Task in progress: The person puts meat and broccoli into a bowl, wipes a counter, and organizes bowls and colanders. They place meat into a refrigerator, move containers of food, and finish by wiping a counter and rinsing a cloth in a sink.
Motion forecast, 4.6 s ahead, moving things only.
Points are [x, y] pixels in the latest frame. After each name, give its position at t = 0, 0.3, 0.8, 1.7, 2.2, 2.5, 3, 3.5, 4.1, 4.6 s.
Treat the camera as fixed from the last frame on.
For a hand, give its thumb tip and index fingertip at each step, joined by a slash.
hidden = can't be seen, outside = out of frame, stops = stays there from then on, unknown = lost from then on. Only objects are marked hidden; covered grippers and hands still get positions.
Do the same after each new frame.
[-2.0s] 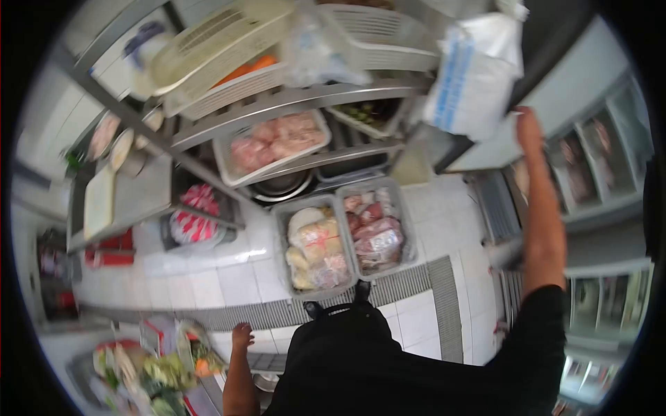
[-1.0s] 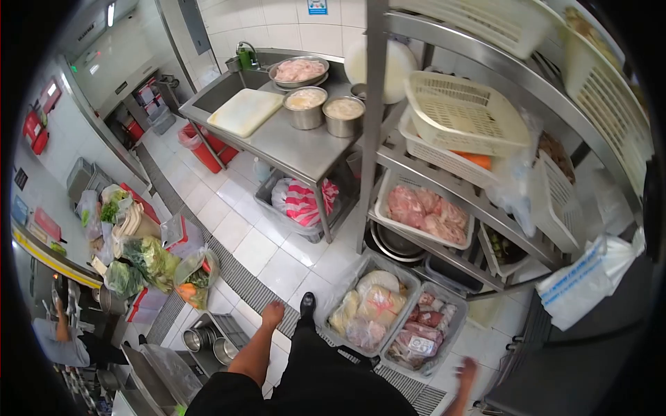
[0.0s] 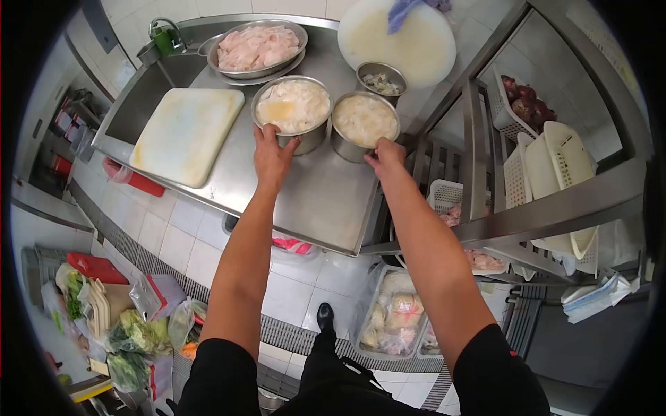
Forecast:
steel pot of pale marinated meat: [292, 112] [292, 112] [310, 158] [496, 312] [513, 290] [515, 270] [500, 265] hidden hidden hidden
steel pot of yellowish marinated meat: [364, 125] [366, 154] [413, 281] [516, 406] [530, 395] [549, 374] [565, 341] [572, 322] [571, 319] [576, 311]
grey freezer door with long handle: hidden hidden [601, 279] [601, 279] [601, 279] [601, 279] [601, 279] [601, 279] [615, 252] [608, 206]
left hand: [298, 136]/[277, 128] [299, 136]/[277, 129] [320, 193]/[298, 187] [498, 351]/[493, 352] [521, 312]/[518, 312] [524, 292]/[522, 291] [517, 284]/[509, 277] [623, 294]/[625, 285] [634, 261]/[632, 256] [616, 224]/[612, 217]
right hand: [375, 139]/[375, 141] [382, 175]/[383, 175] [431, 305]/[423, 302] outside [522, 407]/[521, 409] [543, 387]/[542, 389] [560, 353]/[559, 353] [568, 333]/[567, 333] [569, 329]/[568, 330] [573, 323]/[574, 324]

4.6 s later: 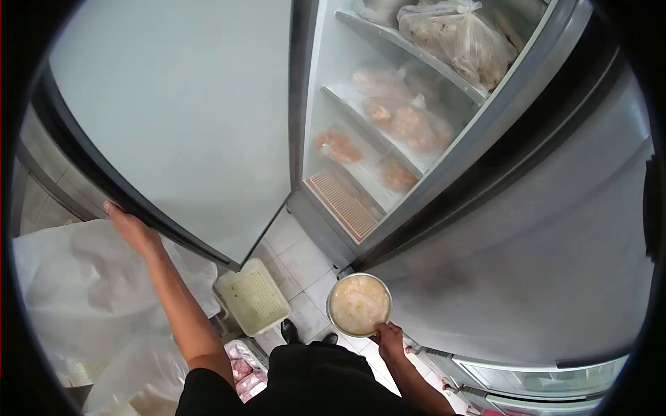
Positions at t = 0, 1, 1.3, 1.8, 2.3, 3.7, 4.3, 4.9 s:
grey freezer door with long handle: [182, 120] [166, 118] stops
large knotted plastic bag of meat: [408, 123] [439, 135] [430, 136] [308, 216] [356, 218] stops
small plastic bag of pale meat: [380, 83] [380, 83] [380, 83] [380, 83] [380, 83] [394, 79] [320, 163] hidden
left hand: [109, 203]/[119, 186] [450, 132]/[439, 111] [425, 102]/[423, 100] [312, 187]/[310, 193] [365, 216]/[362, 210] [376, 86]/[379, 68] [318, 164]/[316, 152] [354, 139]/[344, 138]
right hand: [377, 323]/[378, 326] [378, 317]/[372, 317] [377, 317]/[373, 316] [376, 322]/[372, 318] [377, 333]/[372, 334] [375, 314]/[372, 310] stops

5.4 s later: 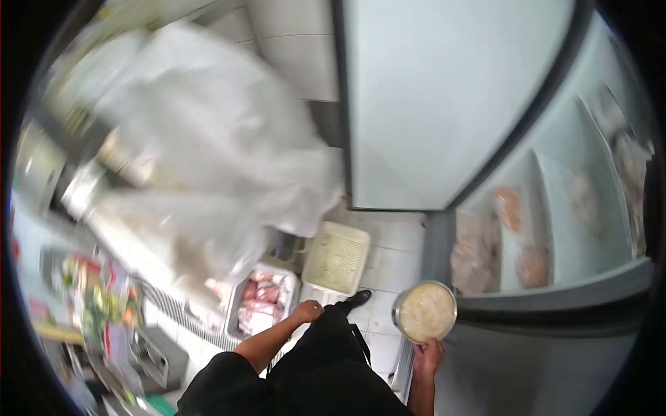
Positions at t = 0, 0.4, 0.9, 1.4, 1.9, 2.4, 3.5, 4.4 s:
steel pot of pale marinated meat: hidden [196, 227] [208, 224] [212, 287] [326, 288] [570, 205] [610, 212] hidden
steel pot of yellowish marinated meat: [426, 312] [409, 317] [384, 317] [400, 326] [400, 341] [416, 335] [567, 207] [586, 235]
grey freezer door with long handle: [442, 99] [442, 99] [442, 99] [442, 99] [442, 99] [442, 99] [442, 99] [429, 39]
left hand: [324, 305]/[321, 307] [228, 278]/[235, 279] [212, 235]/[217, 236] [208, 304]/[210, 304] [291, 299]/[293, 300] [544, 182]/[542, 185] [568, 144]/[568, 144] [323, 89]/[327, 87]
right hand: [429, 337]/[428, 334] [412, 343]/[412, 335] [382, 344]/[385, 337] [398, 353]/[398, 346] [403, 367]/[403, 368] [415, 361]/[414, 364] [563, 235]/[563, 236] [499, 269]/[496, 266]

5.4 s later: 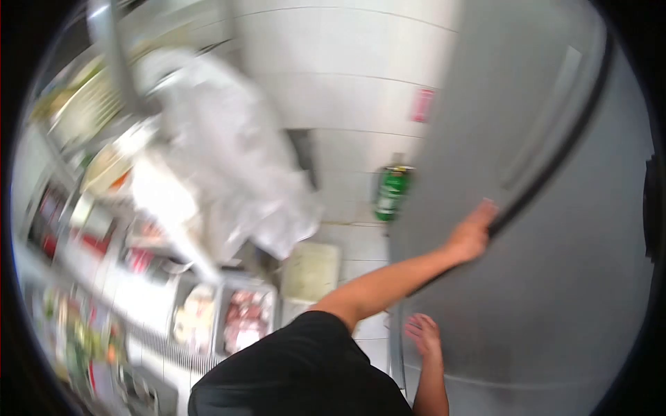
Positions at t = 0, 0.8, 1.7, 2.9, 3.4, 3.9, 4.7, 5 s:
grey freezer door with long handle: [489, 135] [428, 201] [428, 201] hidden hidden hidden hidden hidden
left hand: [481, 231]/[492, 208] outside outside [141, 397]/[145, 399] [114, 371]/[117, 372] [97, 326]/[100, 328] [69, 227]/[70, 227] [79, 209]/[80, 208]
right hand: [418, 314]/[415, 313] [350, 359]/[351, 359] [197, 282]/[202, 287] [176, 274]/[177, 278] [141, 314]/[146, 317] [112, 282]/[114, 283] [87, 217]/[93, 215] [86, 216]/[91, 215]

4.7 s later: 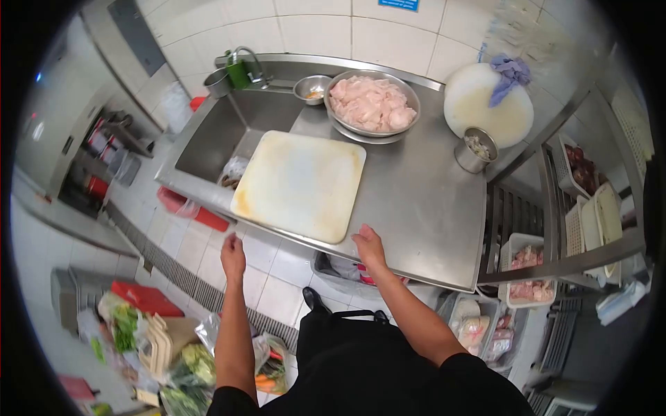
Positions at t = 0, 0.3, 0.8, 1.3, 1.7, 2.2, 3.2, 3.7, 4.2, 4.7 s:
white rectangular cutting board: [300, 185] [303, 180] [305, 192] [433, 287] [516, 379] [540, 377] [552, 319] [544, 304] [540, 296] [540, 296]
white basket of raw meat: [528, 271] [528, 271] [528, 271] [528, 271] [528, 271] [529, 279] [538, 274] [534, 276] [527, 251] [527, 251]
left hand: [239, 239]/[236, 233] [249, 181]/[247, 177] [251, 184]/[265, 183] [370, 263]/[388, 266] [494, 338]/[492, 345] [518, 306]/[522, 298] [529, 293]/[527, 291] [520, 293]/[521, 290] [480, 326]/[485, 321] [419, 267]/[419, 261]
right hand: [354, 233]/[362, 224] [340, 224]/[349, 219] [378, 218]/[385, 224] [488, 334]/[484, 333] outside [504, 406]/[505, 402] [518, 322]/[516, 320] [517, 297]/[508, 296] [436, 374]/[434, 377] [526, 151]/[526, 148]

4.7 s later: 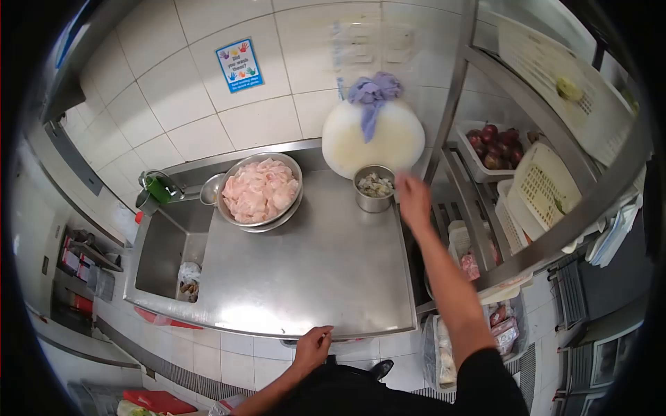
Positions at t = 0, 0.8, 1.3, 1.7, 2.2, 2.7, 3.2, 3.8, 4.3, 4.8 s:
purple cloth: [373, 97] [323, 136] [437, 229] [418, 273] [366, 274] [238, 289] [169, 262] [170, 235] [186, 243] [178, 230]
left hand: [330, 333]/[330, 327] [293, 211]/[289, 187] [376, 300]/[380, 287] [391, 330]/[395, 320] [356, 325]/[360, 310] [210, 318]/[212, 304] [172, 268]/[170, 260] [151, 239]/[154, 225] [164, 208]/[161, 195] [165, 217]/[172, 211]
right hand: [401, 179]/[403, 174] [348, 8]/[340, 11] [497, 166]/[492, 158] [439, 215]/[436, 210] [355, 232]/[354, 225] [225, 249]/[224, 243] [146, 238]/[147, 243] [168, 240]/[171, 232] [178, 243]/[181, 238] [162, 213]/[165, 210]

